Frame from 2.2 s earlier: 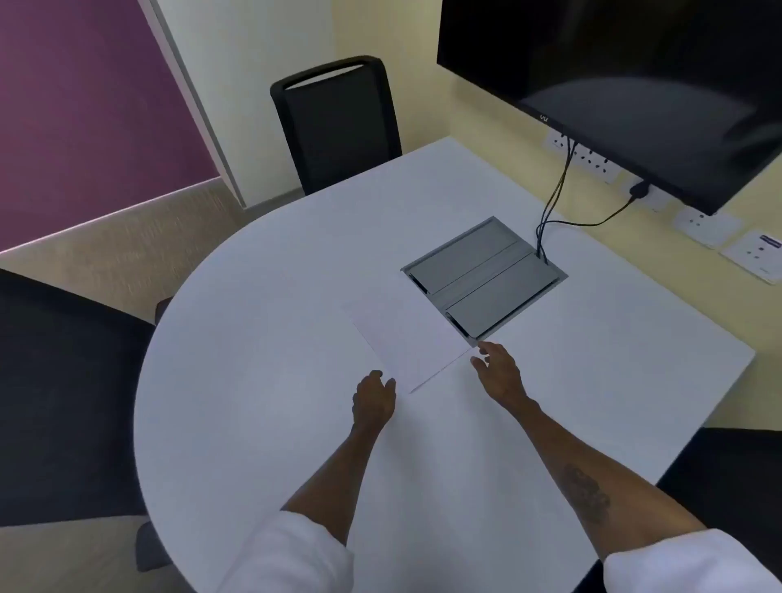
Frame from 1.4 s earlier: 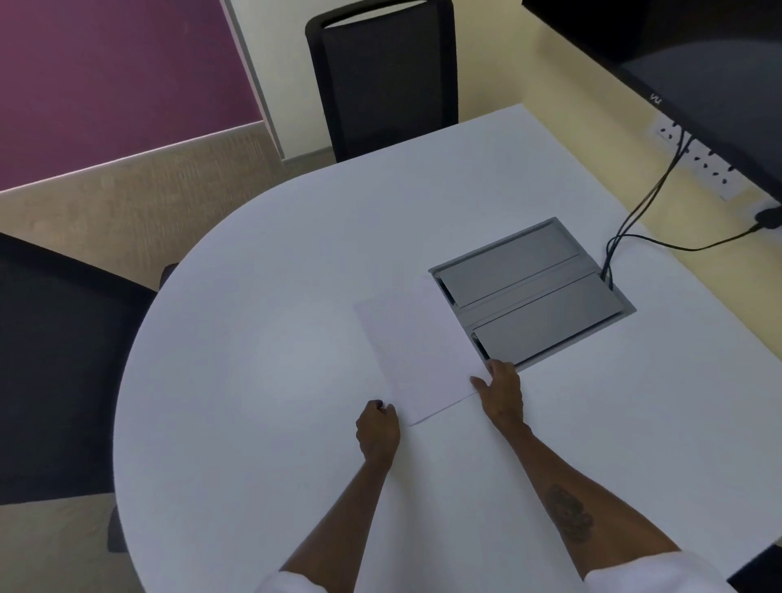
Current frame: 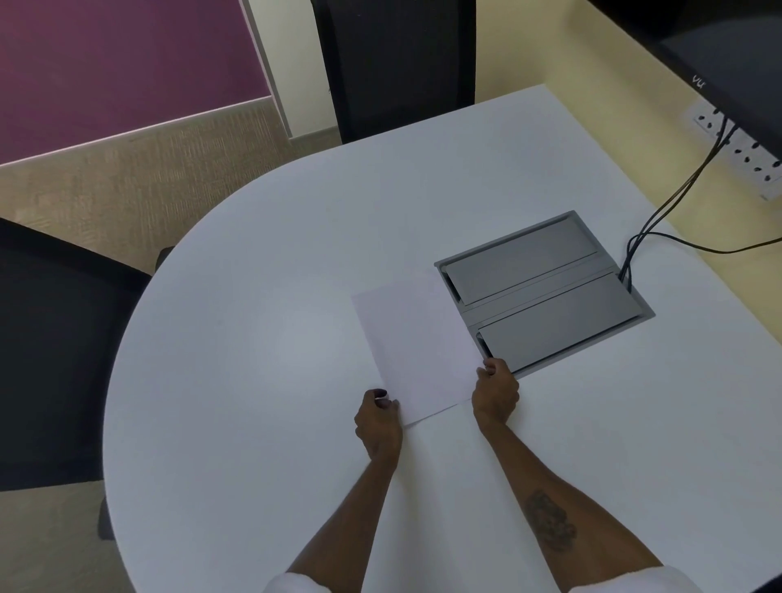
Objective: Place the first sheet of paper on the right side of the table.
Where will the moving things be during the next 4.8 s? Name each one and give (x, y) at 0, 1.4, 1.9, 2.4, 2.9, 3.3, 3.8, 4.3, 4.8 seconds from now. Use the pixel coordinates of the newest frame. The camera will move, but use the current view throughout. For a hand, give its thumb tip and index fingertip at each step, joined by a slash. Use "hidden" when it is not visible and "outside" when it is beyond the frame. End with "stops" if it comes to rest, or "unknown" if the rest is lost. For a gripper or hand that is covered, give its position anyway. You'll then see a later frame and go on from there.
white paper sheet: (420, 345) (431, 340) (516, 364) (611, 420) (621, 449) (621, 451) (620, 454) (621, 454) (628, 461)
small purple pen: (381, 394) (385, 397) (462, 425) (580, 483) (602, 511) (599, 515) (595, 518) (594, 518) (563, 511)
left hand: (394, 405)/(388, 396) (395, 402)/(395, 397) (477, 431)/(477, 428) (593, 490)/(592, 487) (614, 519)/(615, 514) (617, 525)/(612, 520) (615, 529)/(607, 525) (616, 527)/(609, 530) (580, 515)/(579, 519)
right hand: (483, 374)/(484, 367) (501, 379)/(498, 376) (593, 414)/(589, 412) (697, 468)/(693, 464) (711, 485)/(702, 475) (710, 490)/(703, 483) (705, 493)/(701, 489) (707, 492)/(703, 489) (676, 482)/(677, 479)

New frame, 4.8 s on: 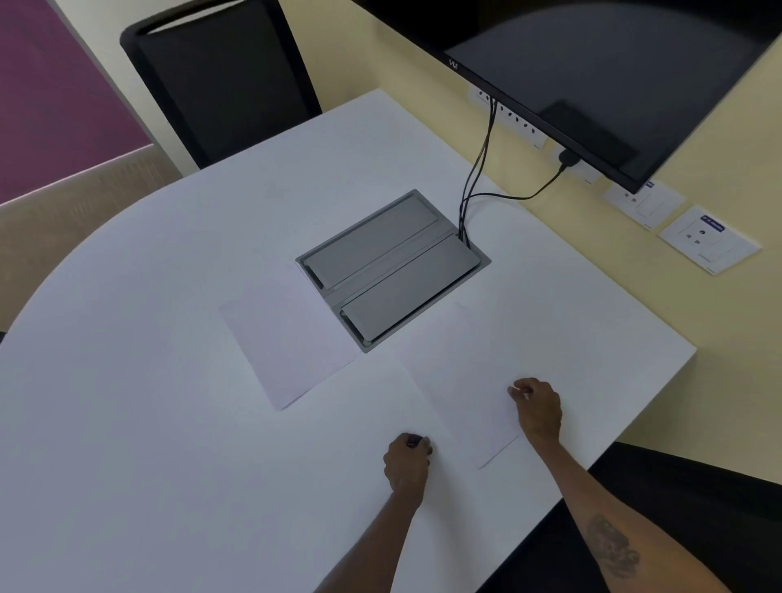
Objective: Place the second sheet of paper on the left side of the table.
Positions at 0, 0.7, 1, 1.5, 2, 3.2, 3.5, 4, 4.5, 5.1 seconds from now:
white paper sheet: (290, 335) (290, 335) (290, 335) (290, 335) (290, 338) (287, 344) (275, 352) (251, 371) (186, 432) (103, 455)
small purple pen: (414, 440) (280, 423) (250, 405) (242, 393) (243, 388) (220, 404) (203, 409) (159, 433) (56, 511) outside
left hand: (427, 439)/(428, 443) (288, 424)/(289, 422) (262, 407)/(257, 405) (248, 391)/(251, 392) (258, 386)/(253, 385) (232, 408)/(232, 402) (209, 416)/(214, 408) (163, 441)/(172, 432) (60, 519)/(71, 509) outside
right hand: (512, 392)/(514, 389) (377, 374)/(376, 377) (347, 358)/(350, 352) (333, 358)/(350, 339) (331, 360)/(349, 339) (323, 360)/(332, 354) (311, 371)/(313, 365) (281, 411)/(284, 405) (198, 512)/(204, 502) (84, 562)/(88, 556)

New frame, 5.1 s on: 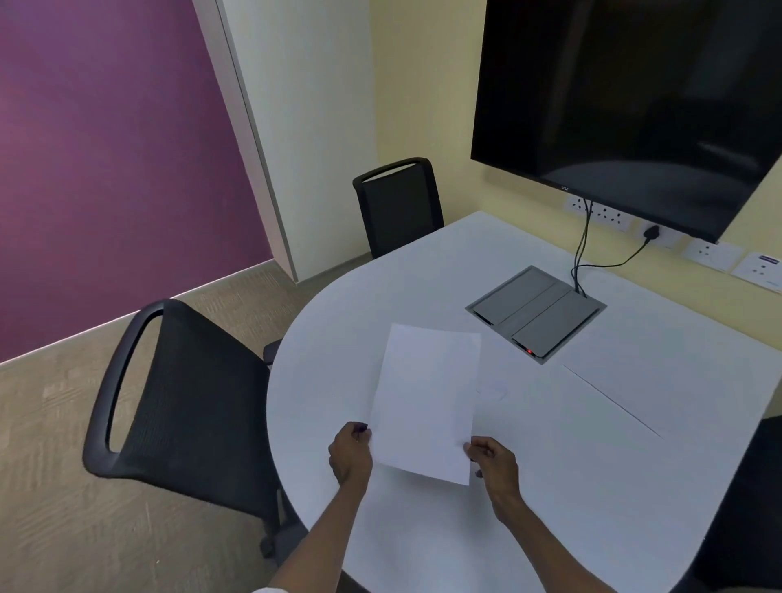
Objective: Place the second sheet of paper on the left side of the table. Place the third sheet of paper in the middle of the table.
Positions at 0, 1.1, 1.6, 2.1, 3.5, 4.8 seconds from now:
white paper sheet: (426, 401) (380, 395) (378, 402) (380, 408) (380, 406) (364, 403)
small purple pen: (360, 428) (323, 359) (331, 357) (334, 359) (336, 356) (439, 385)
left hand: (363, 433)/(365, 430) (318, 365)/(324, 366) (328, 361)/(332, 362) (330, 363)/(334, 364) (329, 357)/(337, 359) (446, 391)/(446, 390)
right hand: (464, 446)/(464, 444) (371, 416)/(372, 417) (364, 418)/(365, 419) (366, 421)/(364, 423) (364, 417)/(362, 420) (492, 392)/(495, 393)

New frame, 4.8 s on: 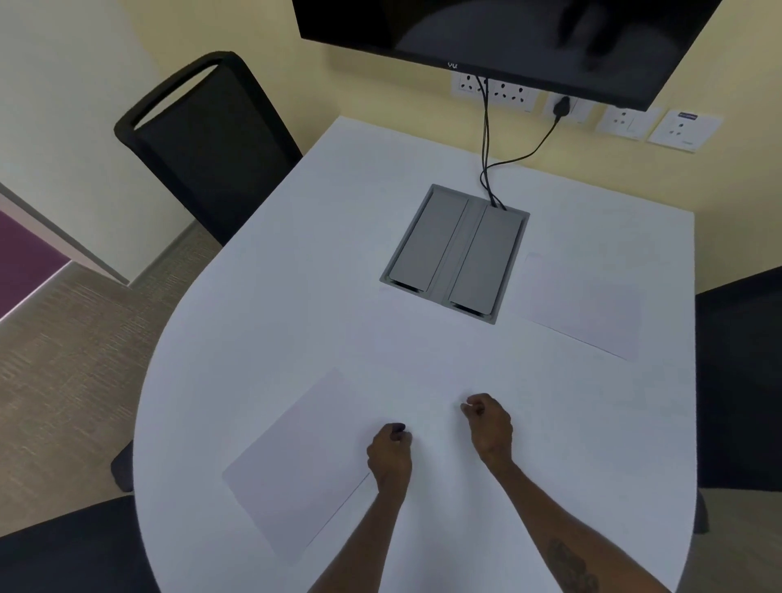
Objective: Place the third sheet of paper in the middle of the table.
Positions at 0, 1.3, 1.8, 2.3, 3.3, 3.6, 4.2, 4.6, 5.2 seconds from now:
white paper sheet: (415, 345) (422, 340) (424, 347) (436, 358) (427, 388) (402, 437) outside outside outside
small purple pen: (398, 429) (430, 391) (423, 396) (412, 409) (361, 440) (316, 482) outside outside outside
left hand: (411, 436)/(410, 429) (446, 383)/(445, 391) (440, 400)/(437, 391) (430, 415)/(426, 407) (374, 441)/(379, 444) (326, 490)/(335, 484) outside outside outside
right hand: (466, 407)/(468, 406) (465, 350)/(478, 324) (475, 344)/(484, 327) (489, 360)/(489, 354) (497, 435)/(492, 424) (473, 503)/(469, 487) outside outside outside

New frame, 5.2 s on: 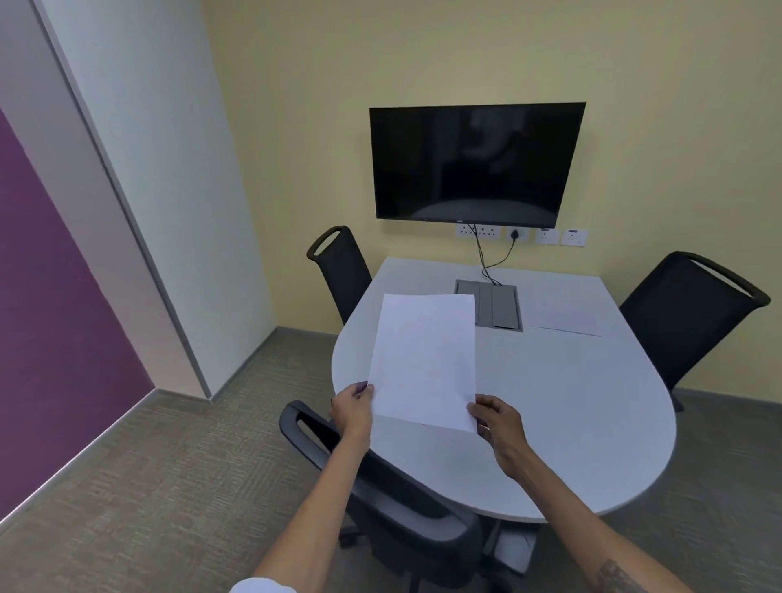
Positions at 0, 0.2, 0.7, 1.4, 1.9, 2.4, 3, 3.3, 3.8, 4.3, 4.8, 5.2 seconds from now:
white paper sheet: (425, 359) (391, 359) (345, 343) (333, 300) (341, 285) (347, 274) (380, 265) (390, 267) (403, 273) (410, 287) stops
small purple pen: (360, 389) (328, 382) (291, 364) (288, 316) (304, 289) (319, 272) (358, 257) (370, 258) (390, 261) (402, 275) stops
left hand: (367, 387)/(366, 386) (335, 382)/(335, 381) (298, 363)/(299, 363) (296, 317)/(297, 317) (307, 290)/(310, 291) (320, 274)/(322, 274) (356, 258)/(359, 260) (370, 259)/(373, 261) (389, 263)/(389, 264) (401, 276)/(401, 278) stops
right hand: (466, 410)/(463, 402) (430, 411)/(429, 403) (377, 385)/(378, 381) (353, 333)/(356, 332) (349, 312)/(352, 312) (343, 296)/(347, 297) (377, 283)/(378, 284) (383, 285)/(384, 287) (390, 289)/(391, 289) (396, 299)/(396, 301) stops

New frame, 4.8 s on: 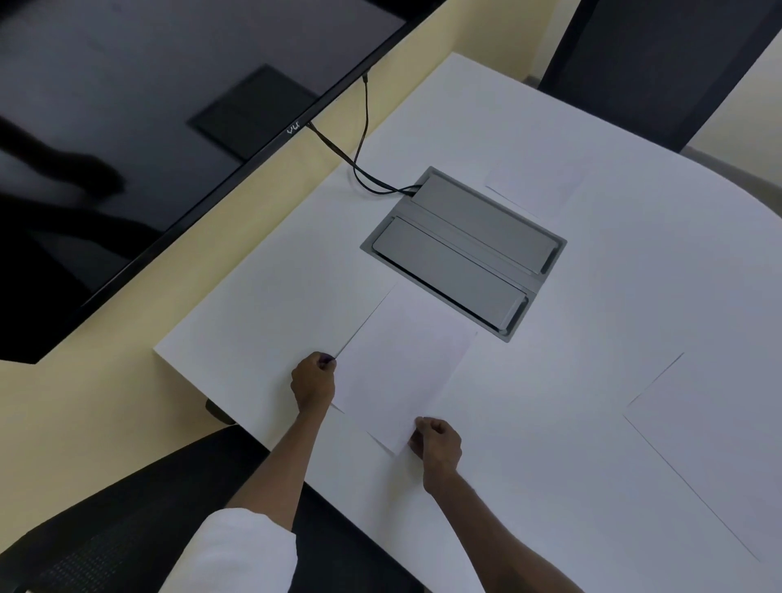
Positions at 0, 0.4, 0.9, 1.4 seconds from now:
right hand: (419, 424)/(418, 426) (419, 422)/(417, 425) (421, 423)/(414, 427) (434, 430)/(424, 433)

